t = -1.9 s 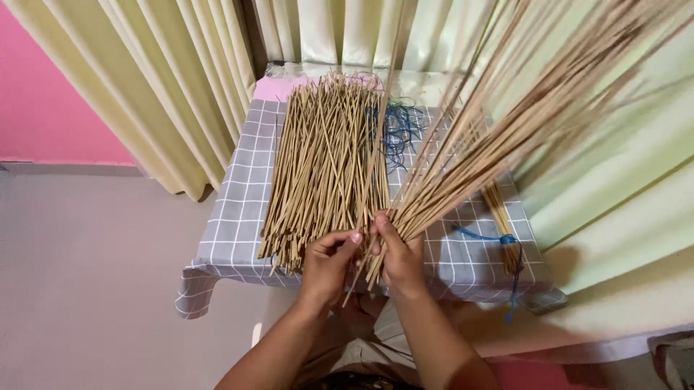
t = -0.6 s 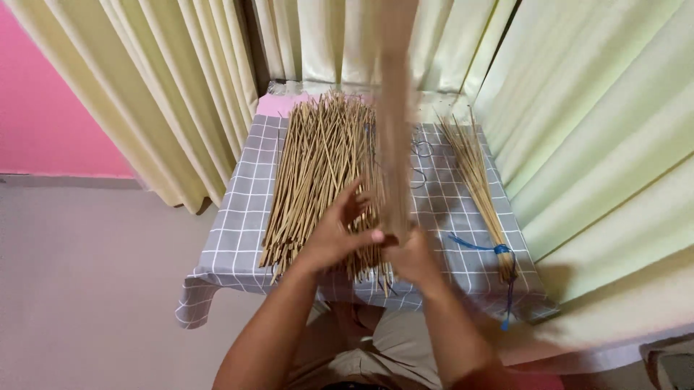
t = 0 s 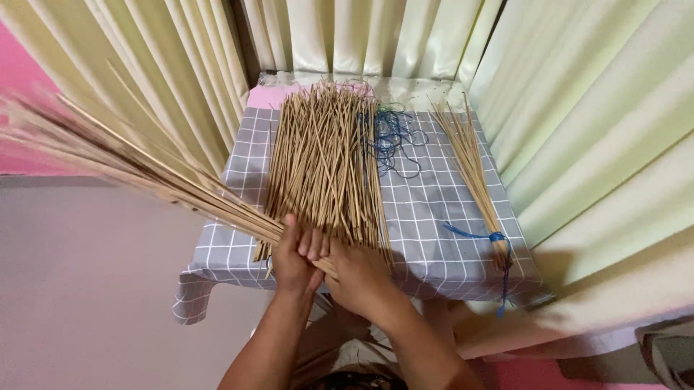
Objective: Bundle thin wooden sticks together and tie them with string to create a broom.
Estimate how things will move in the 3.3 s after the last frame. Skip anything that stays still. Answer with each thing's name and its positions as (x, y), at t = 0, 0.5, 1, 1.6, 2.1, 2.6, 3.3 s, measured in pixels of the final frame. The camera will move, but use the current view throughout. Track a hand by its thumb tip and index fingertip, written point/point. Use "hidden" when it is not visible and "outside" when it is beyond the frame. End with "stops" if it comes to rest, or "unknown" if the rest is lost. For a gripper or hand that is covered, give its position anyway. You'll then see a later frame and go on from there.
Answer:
thick bundle of thin wooden sticks: (190, 195) (176, 203) (180, 214) (181, 205) (184, 230) (180, 237) (211, 210)
left hand: (288, 217)/(298, 243) (267, 210)/(287, 237) (292, 214)/(295, 240) (307, 228)/(299, 249) (306, 232)/(309, 250) (319, 245)/(328, 279) (338, 304)/(340, 295)
right hand: (327, 271)/(330, 262) (346, 269)/(343, 226) (326, 271)/(332, 239) (326, 275)/(336, 279) (384, 247)/(363, 227) (336, 299)/(334, 236) (360, 271)/(350, 246)

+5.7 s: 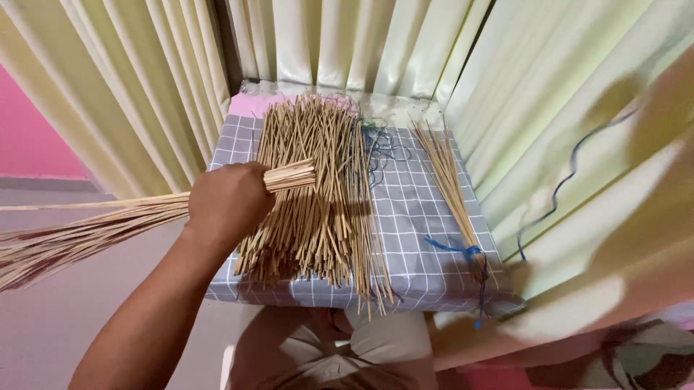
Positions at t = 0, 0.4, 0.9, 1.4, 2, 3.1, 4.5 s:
thick bundle of thin wooden sticks: (163, 210) (221, 222) (252, 234) (216, 221) (247, 231) (239, 249) (208, 233)
piece of blue string: (568, 175) (338, 227) (326, 251) (330, 227) (330, 271) (329, 279) (320, 247)
left hand: (261, 188)/(260, 186) (333, 220)/(315, 215) (353, 247)/(333, 217) (332, 192)/(320, 205) (346, 236)/(335, 236) (334, 251)/(322, 261) (318, 220)/(306, 233)
right hand: (539, 18)/(501, 34) (341, 195)/(335, 201) (366, 249)/(364, 223) (381, 379)/(362, 358) (353, 199)/(350, 198) (346, 264)/(356, 271) (322, 340)/(300, 336)

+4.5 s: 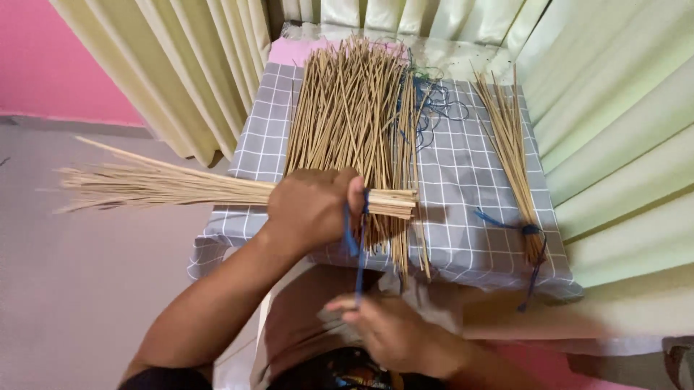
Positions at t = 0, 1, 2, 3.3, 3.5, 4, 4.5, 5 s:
thick bundle of thin wooden sticks: (244, 192) (254, 211) (277, 225) (404, 140) (408, 139) (367, 143) (349, 161) (352, 165)
piece of blue string: (361, 214) (377, 254) (392, 258) (464, 268) (441, 254) (391, 224) (366, 224) (375, 227)
left hand: (361, 187)/(347, 198) (377, 235)/(362, 240) (394, 242)/(373, 248) (501, 264)/(493, 258) (490, 273)/(474, 268) (392, 236)/(393, 214) (354, 216)/(358, 216) (367, 221)/(377, 222)
right hand: (357, 309)/(335, 301) (366, 257)/(373, 249) (435, 246)/(422, 251) (462, 281)/(451, 286) (457, 271)/(440, 268) (407, 227)/(395, 223) (391, 226)/(376, 218) (380, 216)/(379, 209)

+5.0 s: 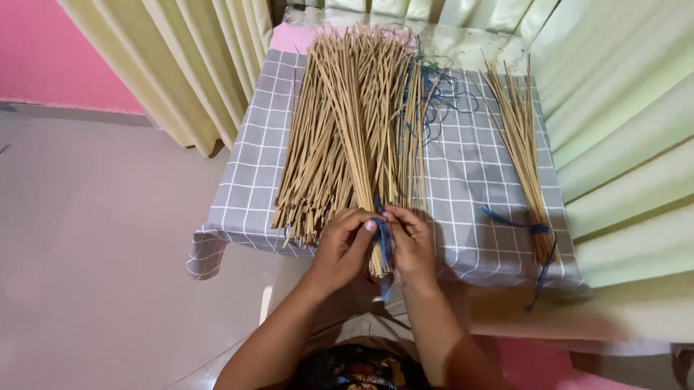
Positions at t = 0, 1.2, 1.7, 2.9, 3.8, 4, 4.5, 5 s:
thick bundle of thin wooden sticks: (358, 163) (356, 165) (354, 173) (355, 177) (437, 168) (528, 152) (525, 166) (522, 165)
piece of blue string: (381, 229) (380, 243) (380, 247) (385, 230) (497, 276) (532, 256) (531, 239) hidden
left hand: (373, 223)/(383, 224) (368, 230)/(372, 212) (370, 237)/(381, 230) (352, 222)/(355, 219) (366, 258)/(368, 250) (366, 258)/(369, 251) (362, 255)/(365, 249) (346, 258)/(349, 253)
right hand: (386, 216)/(385, 209) (386, 235)/(377, 234) (387, 231)/(384, 233) (424, 234)/(422, 234) (512, 300)/(495, 251) (536, 270)/(546, 235) (535, 252)/(540, 225) (530, 223)/(539, 205)

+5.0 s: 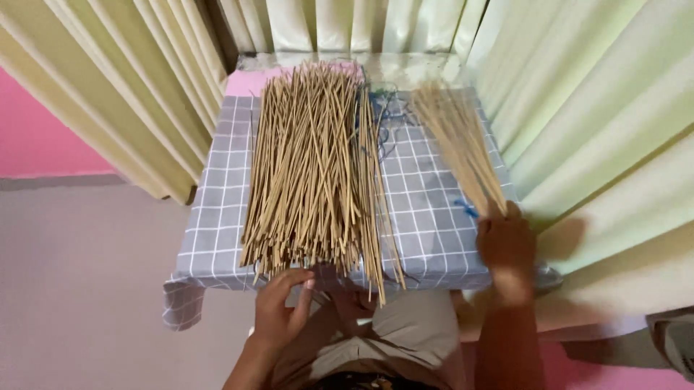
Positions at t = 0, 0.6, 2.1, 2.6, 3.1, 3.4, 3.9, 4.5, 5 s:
thick bundle of thin wooden sticks: (468, 168) (470, 176) (457, 176) stops
small handful of thin wooden sticks: hidden hidden hidden (241, 181) (220, 159) (212, 140) (215, 129) (282, 152) (312, 173)
left hand: (310, 283)/(313, 279) (276, 272)/(279, 267) (247, 183)/(243, 198) (244, 186)/(241, 197) (225, 174)/(228, 182) (216, 153)/(215, 166) (214, 152)/(231, 156) (297, 172)/(310, 161) (318, 207)/(333, 194)
right hand: (487, 220)/(492, 202) (482, 223)/(493, 201) (407, 302)/(403, 298) (408, 301)/(404, 297) (406, 299)/(403, 297) (407, 299)/(403, 296) (424, 306)/(418, 316) (364, 245)/(368, 224) (355, 246)/(361, 227)

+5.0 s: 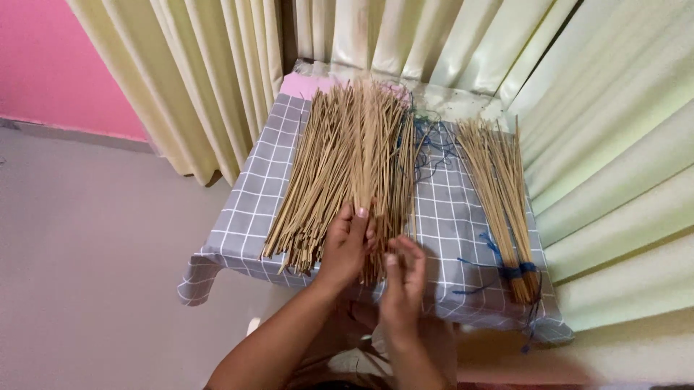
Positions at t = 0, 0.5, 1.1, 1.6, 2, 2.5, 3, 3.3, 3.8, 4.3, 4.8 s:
small handful of thin wooden sticks: (364, 179) (439, 166) (413, 164) (422, 179) (414, 189) (427, 188) (430, 200) (445, 207) (448, 212) (446, 201) (458, 214)
left hand: (364, 211)/(378, 203) (381, 245)/(389, 253) (378, 241)/(387, 246) (376, 252)/(383, 257) (370, 244)/(379, 250) (375, 253)/(382, 247) (369, 247)/(376, 246) (385, 258)/(389, 250) (378, 252)/(388, 250) (379, 255)/(387, 253) (385, 269)/(396, 257)
right hand: (390, 256)/(396, 239) (391, 234)/(385, 233) (420, 239)/(406, 238) (391, 243)/(386, 246) (439, 239)/(426, 239) (401, 244)/(393, 237) (415, 237)/(410, 241) (404, 241)/(398, 238) (419, 239)/(406, 240) (399, 246)/(396, 244) (404, 245)/(398, 243)

